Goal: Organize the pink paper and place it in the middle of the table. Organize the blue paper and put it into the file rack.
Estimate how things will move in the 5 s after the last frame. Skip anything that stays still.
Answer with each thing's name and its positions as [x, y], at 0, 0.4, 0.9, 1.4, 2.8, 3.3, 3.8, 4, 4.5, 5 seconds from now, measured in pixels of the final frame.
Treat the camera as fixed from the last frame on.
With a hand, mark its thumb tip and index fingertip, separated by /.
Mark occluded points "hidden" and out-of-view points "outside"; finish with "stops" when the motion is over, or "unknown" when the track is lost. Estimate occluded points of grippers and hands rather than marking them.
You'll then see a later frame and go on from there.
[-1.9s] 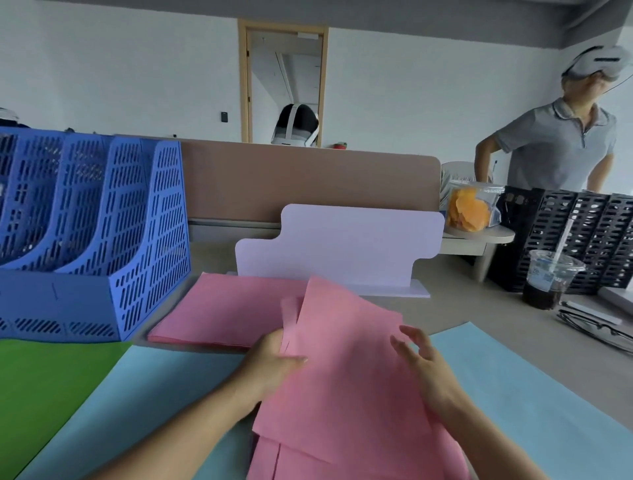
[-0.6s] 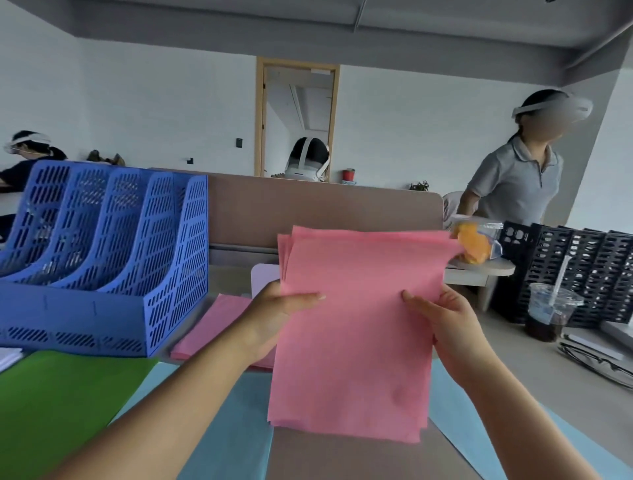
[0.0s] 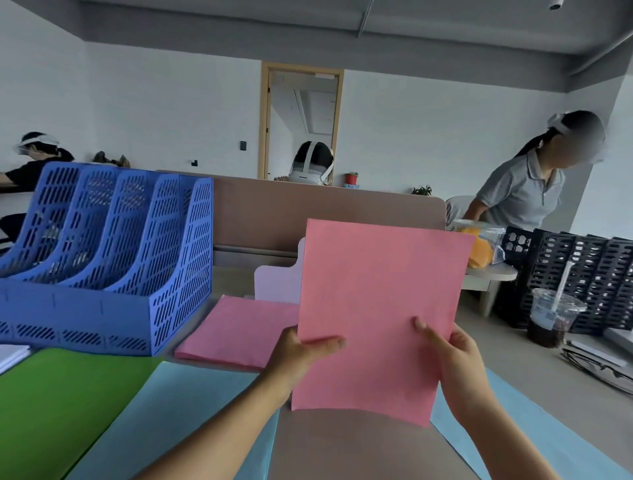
pink paper sheets: [376, 319] [343, 280] [236, 328] [263, 329] [253, 350] stops
blue paper sheet: [539, 435] [539, 435] [539, 435] [539, 435] [505, 473] outside outside outside hidden hidden
blue paper stack: [173, 416] [173, 416] [173, 416] [173, 416] [173, 416] [173, 416] [173, 416] [173, 416] outside outside
left hand: [348, 344]/[342, 332] [313, 303]/[309, 301] [216, 340]/[225, 339] [225, 344]/[230, 349] [244, 357]/[255, 369] [148, 313]/[174, 356] [137, 351]/[160, 337] [174, 443]/[174, 388] outside/[186, 415] outside/[184, 418]
right hand: [412, 322]/[407, 321] [381, 286]/[381, 285] [299, 316]/[299, 323] [328, 333]/[325, 331] [407, 374]/[405, 378] outside [292, 465]/[236, 462] [274, 448]/[251, 430] [238, 420]/[236, 427] [221, 428]/[216, 410]

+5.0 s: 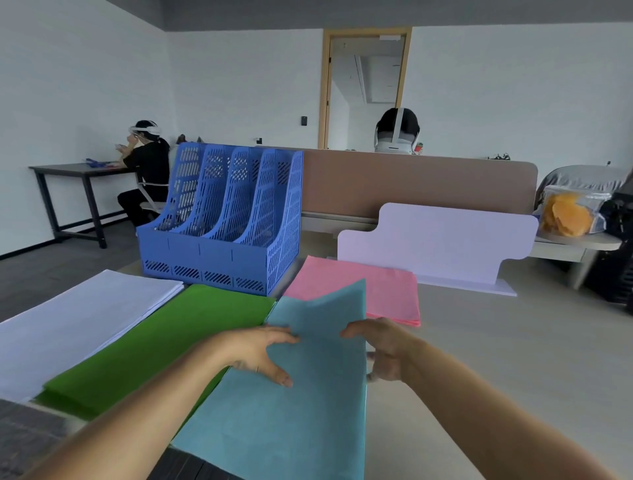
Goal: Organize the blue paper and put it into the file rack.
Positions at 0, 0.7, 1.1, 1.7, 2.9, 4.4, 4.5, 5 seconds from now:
blue paper stack: [297, 391] [338, 315] [354, 264] [354, 307] [153, 187] [185, 177] [184, 183] [184, 183]
left hand: [292, 388]/[302, 338] [309, 282]/[301, 275] [323, 256]/[314, 241] [325, 297]/[318, 273] [124, 181]/[125, 189] [180, 201]/[175, 176] [176, 210]/[167, 181] [188, 331]/[184, 312]
right hand: [339, 341]/[333, 330] [379, 293]/[370, 281] [381, 259]/[381, 250] [377, 269]/[373, 266] [192, 182]/[216, 156] [213, 173]/[201, 185] [218, 185]/[208, 195] [250, 290]/[247, 291]

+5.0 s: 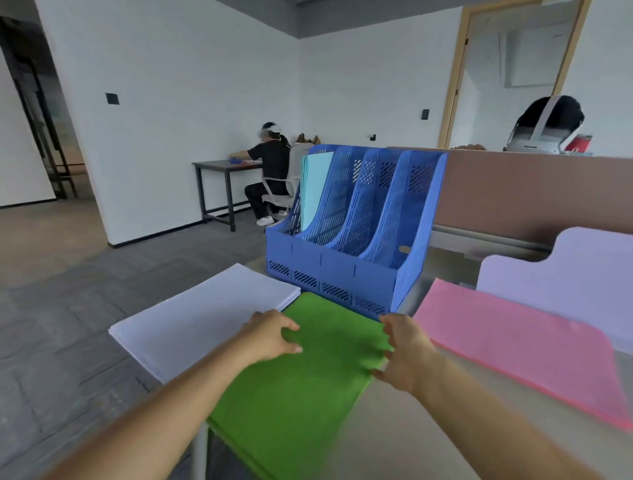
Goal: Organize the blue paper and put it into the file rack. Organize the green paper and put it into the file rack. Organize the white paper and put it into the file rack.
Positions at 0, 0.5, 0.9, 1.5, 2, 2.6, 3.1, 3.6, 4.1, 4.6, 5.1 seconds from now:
green paper stack: [302, 376] [306, 377] [298, 374] [340, 264] [346, 269] [302, 159] [357, 143] [338, 188] [330, 216] stops
white paper stack: [203, 317] [203, 317] [203, 317] [203, 317] [203, 317] [203, 317] [203, 317] [203, 317] [203, 317] [210, 329] [207, 325]
left hand: [304, 348]/[300, 323] [308, 348]/[286, 317] [310, 347]/[283, 316] [315, 256]/[296, 256] [323, 282]/[316, 264] [280, 170]/[284, 176] [329, 173]/[337, 160] [327, 230]/[329, 228] [267, 233]/[281, 226] [228, 300]/[195, 288] [226, 300]/[190, 280]
right hand: [376, 321]/[372, 321] [384, 334]/[386, 338] [332, 362]/[329, 358] [371, 264]/[370, 249] [369, 261]/[369, 261] [327, 159]/[332, 141] [358, 130]/[337, 146] [357, 172]/[342, 187] [318, 241]/[309, 238] [275, 285]/[278, 290] [241, 295]/[244, 297]

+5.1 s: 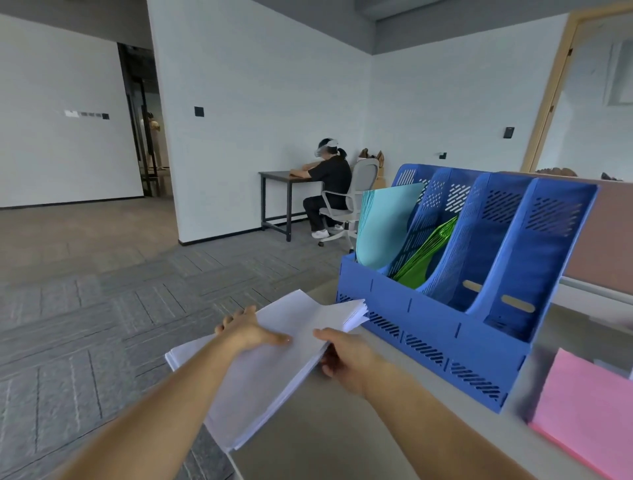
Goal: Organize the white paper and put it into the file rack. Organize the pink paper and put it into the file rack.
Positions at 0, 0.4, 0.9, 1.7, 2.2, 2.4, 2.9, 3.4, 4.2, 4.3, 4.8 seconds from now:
pink paper sheets: [589, 411] [589, 411] [589, 411] [589, 411] [589, 411] [589, 411] [589, 411] [589, 411] outside outside outside
white paper stack: [267, 361] [306, 326] [384, 291] [417, 240] [525, 161] [544, 174] [528, 212] [496, 242] [481, 261] stops
left hand: [292, 337]/[254, 304] [280, 285]/[276, 288] [334, 273]/[332, 258] [376, 221]/[374, 211] [469, 143]/[510, 113] [497, 164]/[531, 137] [478, 244]/[496, 225] [473, 273]/[482, 251] outside/[573, 398] outside/[562, 398] outside/[572, 379]
right hand: [311, 338]/[314, 341] [340, 317]/[332, 307] [416, 253]/[415, 252] [455, 231]/[489, 197] [591, 110]/[522, 128] [590, 125]/[532, 143] [539, 196]/[494, 210] [550, 219]/[500, 231] outside outside outside

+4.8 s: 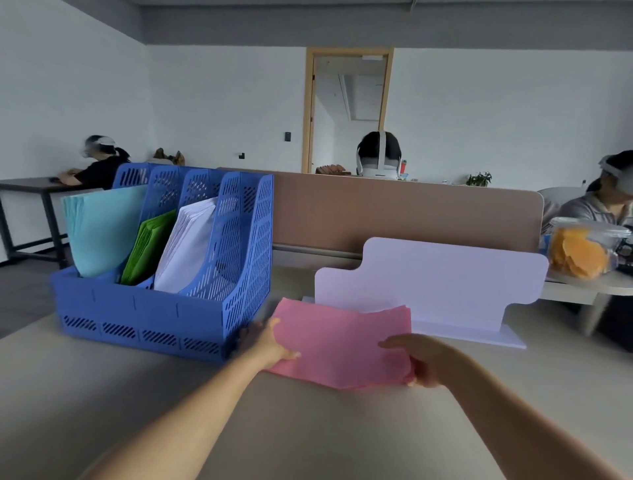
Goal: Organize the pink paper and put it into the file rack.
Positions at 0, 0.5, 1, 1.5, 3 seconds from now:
pink paper sheets: [341, 344] [350, 304] [332, 292] [339, 298] [129, 166]
left hand: [303, 353]/[277, 317] [300, 311]/[250, 304] [297, 275]/[292, 265] [313, 286]/[303, 270] [183, 182]/[203, 169]
right hand: [376, 352]/[381, 351] [385, 337]/[379, 338] [390, 321]/[380, 318] [371, 284]/[372, 284] [221, 149]/[220, 156]

